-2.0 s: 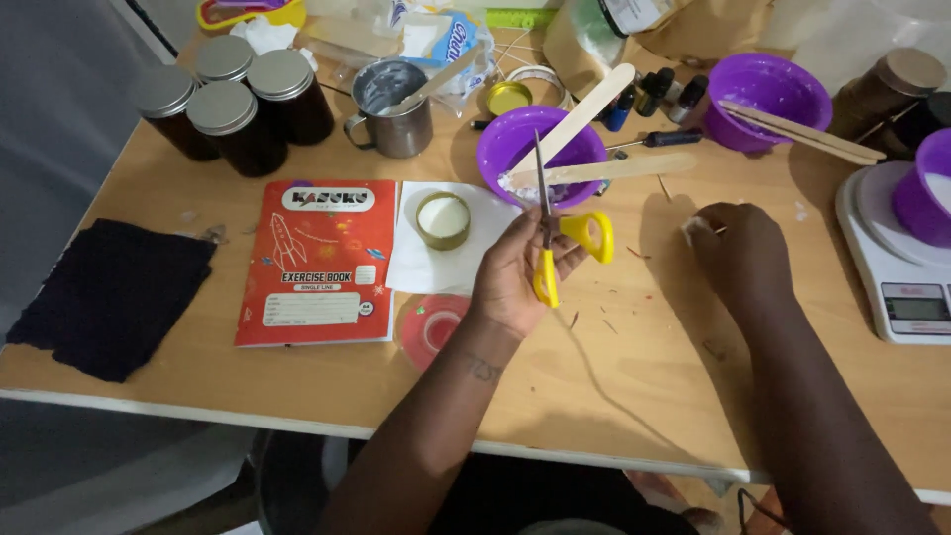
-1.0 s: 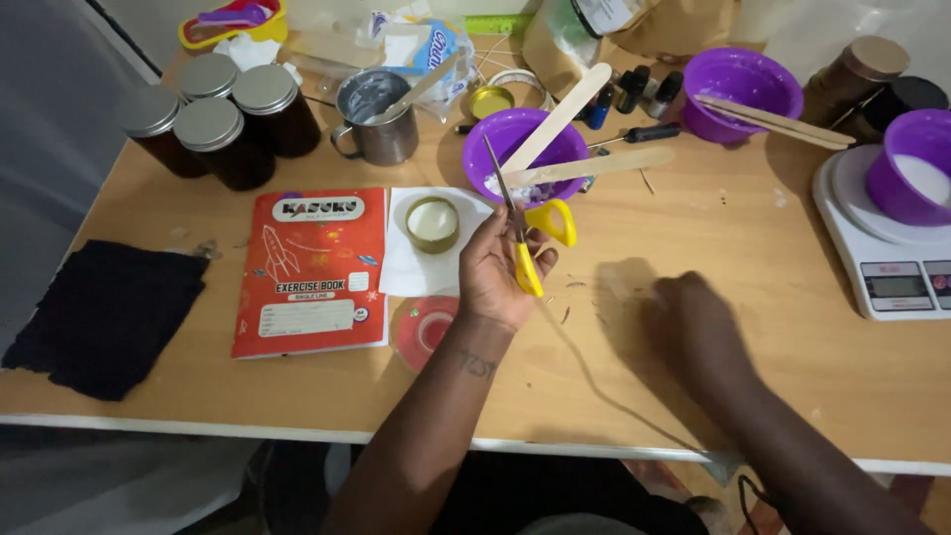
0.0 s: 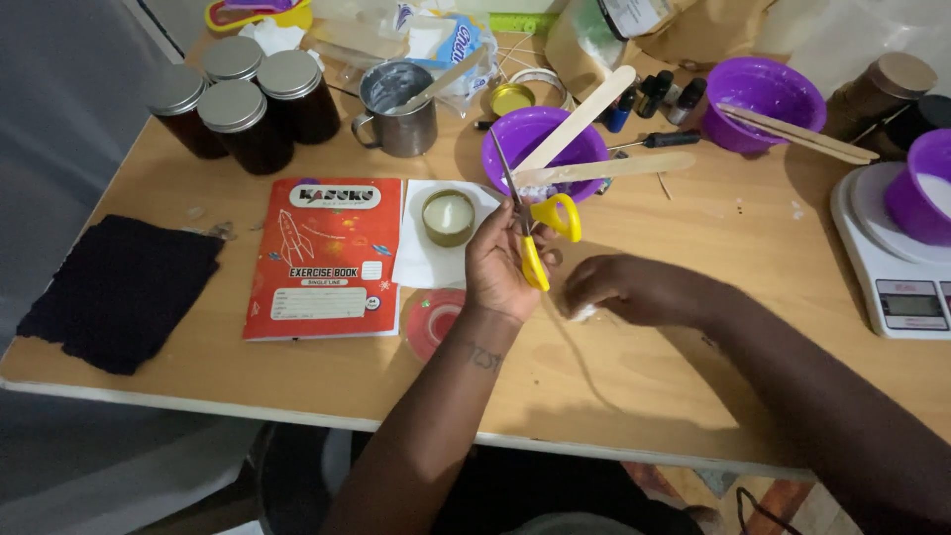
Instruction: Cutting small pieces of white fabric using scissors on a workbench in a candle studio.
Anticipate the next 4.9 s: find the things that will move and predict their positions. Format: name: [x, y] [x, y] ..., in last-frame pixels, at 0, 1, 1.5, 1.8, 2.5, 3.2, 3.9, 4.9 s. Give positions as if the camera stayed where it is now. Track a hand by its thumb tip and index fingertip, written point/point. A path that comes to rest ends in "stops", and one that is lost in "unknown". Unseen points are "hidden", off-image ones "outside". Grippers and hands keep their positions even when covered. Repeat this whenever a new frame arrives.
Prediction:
yellow-handled scissors: [523, 214] [523, 213] [501, 201] [469, 184] [489, 230] [572, 259] [725, 274] [701, 256]
crumpled white tissue: [584, 312] [632, 301] [640, 323] [576, 246] [633, 317] [607, 319] stops
small gold tin with white candle: [447, 217] [447, 217] [447, 217] [447, 217] [447, 217] [447, 217] [447, 217] [413, 196]
left hand: [506, 204]/[523, 199] [506, 204]/[523, 200] [482, 192]/[499, 191] [446, 187]/[460, 187] [487, 227]/[483, 226] [568, 265]/[565, 244] [456, 218]/[438, 269] [439, 212]/[380, 153]
right hand: [590, 305]/[558, 316] [636, 310]/[625, 289] [638, 330]/[639, 312] [571, 255]/[565, 235] [632, 325]/[628, 307] [587, 292]/[572, 274] [741, 278]/[733, 288] [574, 263]/[545, 257]

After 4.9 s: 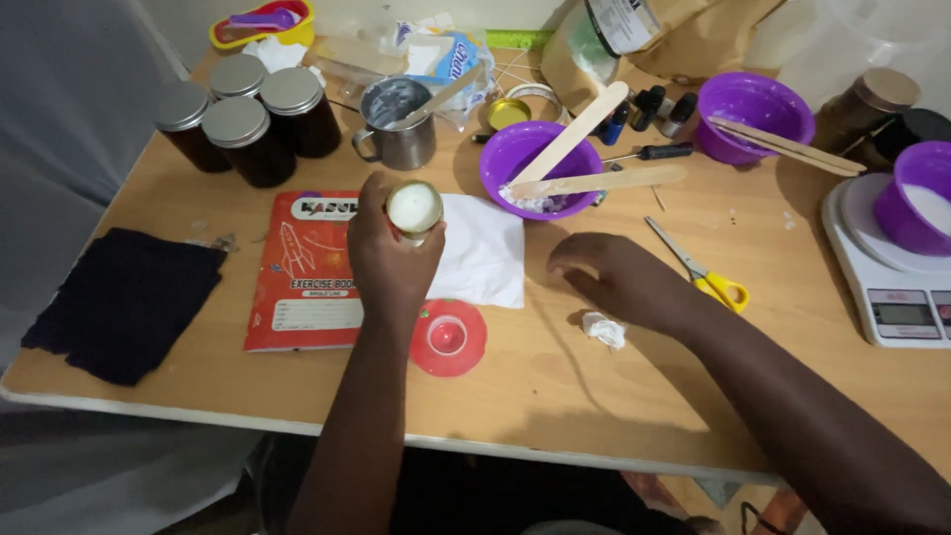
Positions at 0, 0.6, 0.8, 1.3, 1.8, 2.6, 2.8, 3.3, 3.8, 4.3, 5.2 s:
crumpled white tissue: [603, 330] [610, 318] [639, 284] [594, 309] [624, 296] [603, 316] [608, 303] [626, 293] [603, 326] [516, 279] [238, 225]
small gold tin with white candle: [415, 211] [438, 231] stops
left hand: [440, 225]/[383, 169] [464, 235]/[416, 181] [424, 207]/[408, 188] [446, 229]/[446, 216] [432, 231]/[432, 214] [432, 230]/[428, 214] [430, 229]/[427, 215] [427, 229]/[426, 218] [422, 228]/[421, 217] [388, 278]/[375, 265] [278, 302]/[271, 289]
right hand: [572, 276]/[543, 270] [619, 334]/[602, 308] [645, 296]/[627, 265] [585, 350]/[574, 328] [623, 315]/[619, 296] [610, 333]/[595, 318] [599, 318]/[597, 304] [617, 300]/[610, 292] [599, 343]/[588, 324] [516, 293]/[512, 279] [248, 209]/[235, 194]

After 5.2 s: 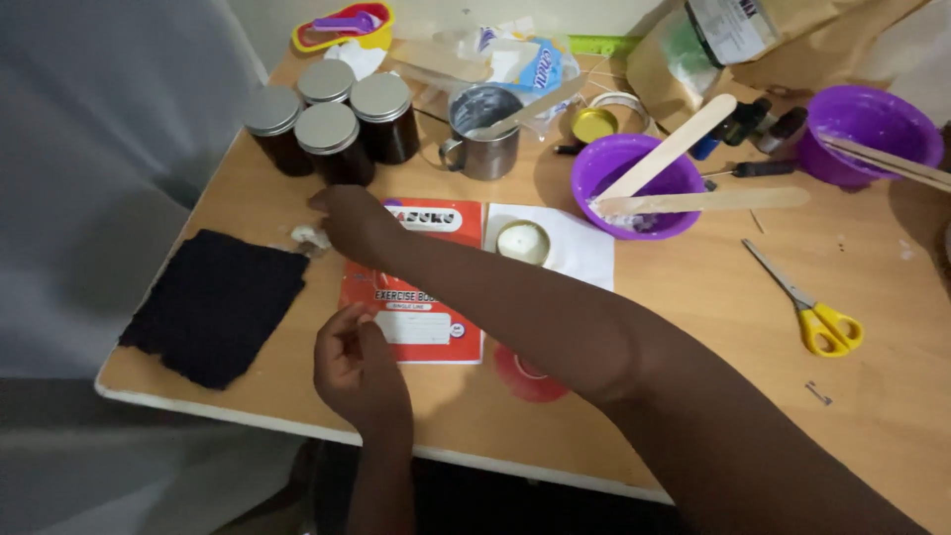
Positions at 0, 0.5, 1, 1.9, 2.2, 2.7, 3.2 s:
round red candle in clear dish: [532, 372] [532, 372] [532, 372] [532, 372] [532, 372] [633, 361] [713, 266]
left hand: [367, 320]/[362, 306] [561, 399]/[548, 358] [523, 328]/[521, 316] [515, 333]/[523, 331] [525, 339]/[520, 330] [644, 422]/[614, 316] [724, 264]/[712, 233]
right hand: [320, 217]/[307, 201] [534, 253]/[513, 263] [620, 337]/[601, 335] [617, 335]/[594, 324] [619, 333]/[595, 324] [676, 308]/[626, 300] [778, 278]/[753, 289]

